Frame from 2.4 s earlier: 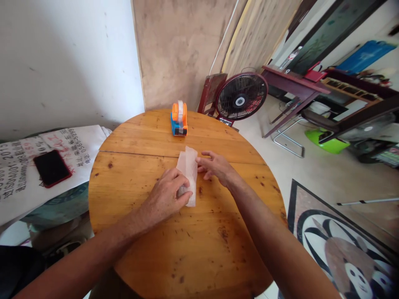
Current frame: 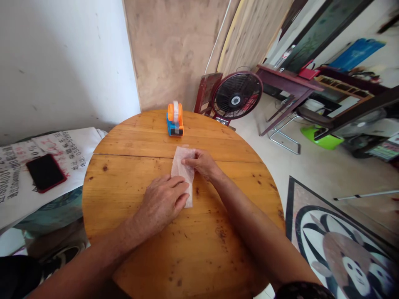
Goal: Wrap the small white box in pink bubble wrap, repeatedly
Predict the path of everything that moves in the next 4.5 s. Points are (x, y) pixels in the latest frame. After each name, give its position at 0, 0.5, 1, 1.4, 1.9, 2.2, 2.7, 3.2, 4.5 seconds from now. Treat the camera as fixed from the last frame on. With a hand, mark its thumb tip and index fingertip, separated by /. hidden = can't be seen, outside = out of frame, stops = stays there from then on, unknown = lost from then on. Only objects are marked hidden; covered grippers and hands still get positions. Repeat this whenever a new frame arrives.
pink bubble wrap sheet: (183, 174) (184, 177) (186, 197) (181, 201) (184, 195) (186, 184) (188, 183) (186, 184) (179, 188)
left hand: (184, 191)/(187, 192) (180, 191)/(179, 178) (178, 191)/(177, 186) (169, 200)/(178, 189) (177, 197)/(183, 188) (187, 191)/(188, 182) (190, 189)/(188, 175) (188, 183)/(185, 177) (181, 181)/(183, 178)
right hand: (182, 161)/(187, 159) (185, 171)/(190, 170) (189, 196)/(187, 196) (188, 206)/(183, 201) (188, 198)/(185, 192) (189, 180)/(189, 179) (191, 168)/(192, 171) (191, 170)/(190, 176) (185, 180)/(177, 178)

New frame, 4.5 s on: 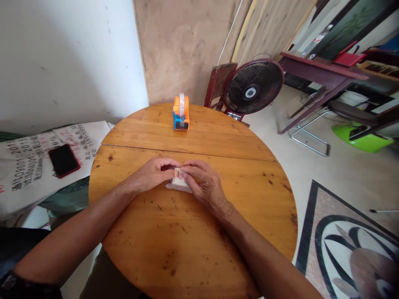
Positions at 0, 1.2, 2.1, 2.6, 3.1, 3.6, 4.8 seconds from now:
pink bubble wrap sheet: (179, 180) (180, 179) (180, 180) (182, 185) (189, 186) (196, 183) (188, 182)
small white box with red logo: (180, 179) (182, 177) (182, 178) (183, 184) (184, 193) (192, 191) hidden
left hand: (181, 174)/(185, 171) (181, 174)/(184, 170) (180, 171)/(182, 164) (182, 175)/(185, 169) (185, 189)/(190, 167) (185, 196)/(193, 161) (184, 178)/(184, 179)
right hand: (186, 173)/(178, 171) (186, 187)/(188, 159) (183, 186)/(182, 177) (192, 174)/(189, 177) (209, 165)/(206, 171) (221, 150)/(217, 156) (207, 156)/(206, 154)

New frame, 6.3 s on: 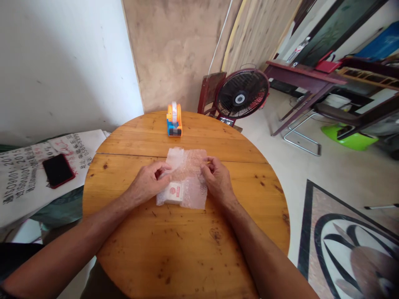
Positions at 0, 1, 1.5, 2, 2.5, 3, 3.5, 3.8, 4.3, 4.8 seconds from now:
pink bubble wrap sheet: (185, 178) (177, 177) (180, 174) (173, 189) (174, 194) (173, 199) (173, 195) (173, 195) (174, 191) (173, 186)
small white box with red logo: (175, 193) (175, 193) (175, 193) (175, 193) (175, 193) (175, 189) (204, 178) (227, 178) (230, 179) (230, 179)
left hand: (170, 177)/(170, 172) (151, 157)/(150, 161) (159, 162)/(160, 159) (151, 191)/(154, 186) (172, 187)/(182, 161) (178, 201)/(177, 160) (178, 206)/(182, 167) (177, 210)/(185, 176) (180, 210)/(184, 173) (170, 211)/(172, 167)
right hand: (202, 165)/(201, 163) (209, 161)/(214, 172) (206, 162)/(209, 171) (204, 164)/(206, 171) (205, 162)/(205, 167) (187, 188)/(182, 180) (209, 184)/(201, 170) (234, 184)/(226, 170) (182, 191)/(180, 169) (184, 194)/(185, 166)

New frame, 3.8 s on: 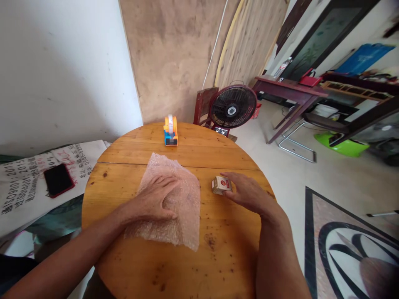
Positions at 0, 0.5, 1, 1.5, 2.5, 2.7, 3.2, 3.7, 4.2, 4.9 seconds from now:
pink bubble wrap sheet: (170, 201) (170, 197) (170, 192) (170, 193) (168, 185) (165, 196) (171, 199) stops
small white box with red logo: (221, 184) (223, 185) (223, 185) (223, 185) (172, 240) (160, 200) (177, 186) (171, 187) stops
left hand: (174, 215)/(181, 182) (176, 215)/(181, 180) (166, 216)/(169, 174) (177, 226)/(181, 197) (175, 224)/(181, 200) (177, 224)/(183, 196) (157, 201)/(166, 185) (159, 201)/(165, 179) stops
right hand: (228, 190)/(220, 176) (178, 197)/(177, 176) (180, 200)/(181, 173) (183, 198)/(182, 174) (176, 260)/(165, 228) (158, 214)/(153, 200) (178, 195)/(172, 176) (171, 200)/(168, 180) (174, 198)/(169, 183) (174, 197)/(169, 182)

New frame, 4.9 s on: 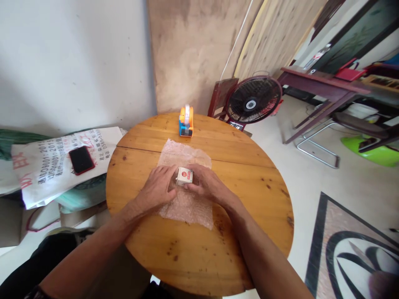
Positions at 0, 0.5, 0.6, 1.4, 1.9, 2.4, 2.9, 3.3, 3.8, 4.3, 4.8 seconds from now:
pink bubble wrap sheet: (184, 188) (184, 185) (183, 187) (187, 171) (186, 169) (186, 168) (190, 171) (186, 167) (181, 166) (179, 164) (190, 164)
left hand: (173, 188)/(179, 169) (170, 198)/(177, 186) (165, 212)/(174, 202) (175, 171)/(177, 175) (177, 168)/(175, 168) (181, 170)/(180, 165) (182, 173)/(184, 166) (183, 172)/(186, 167) (164, 167)/(161, 164) (172, 170)/(167, 169) (182, 168)/(177, 168)
right hand: (187, 185)/(183, 171) (186, 186)/(182, 169) (185, 188)/(182, 168) (198, 165)/(190, 156) (195, 169)/(196, 169) (195, 166)/(196, 168) (197, 165)/(195, 165) (188, 175)/(185, 176) (184, 184)/(186, 179) (185, 183)/(181, 175) (185, 185)/(179, 175)

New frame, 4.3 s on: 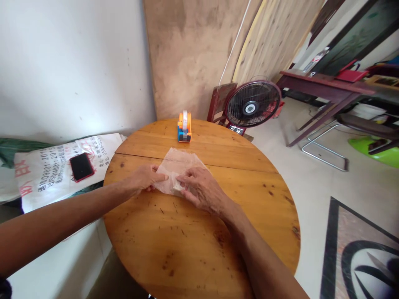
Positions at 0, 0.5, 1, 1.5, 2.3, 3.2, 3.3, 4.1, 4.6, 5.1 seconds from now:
pink bubble wrap sheet: (177, 170) (188, 170) (182, 169) (183, 169) (187, 172) (196, 180) stops
small white box with red logo: (178, 184) (179, 186) (179, 185) (178, 186) hidden (188, 188) stops
left hand: (169, 177)/(164, 176) (179, 174)/(174, 175) (173, 180)/(166, 179) (179, 177)/(176, 175) (181, 182)/(184, 181) (181, 186)/(188, 184) (182, 186)/(189, 184) (184, 190)/(193, 179) stops
right hand: (183, 190)/(178, 182) (182, 192)/(177, 182) (182, 191)/(176, 182) (182, 192)/(176, 181) (184, 193)/(182, 165) (198, 172)/(192, 167) (198, 170)/(191, 166) (202, 163)/(196, 159) (205, 187)/(214, 174) (202, 190)/(207, 192)

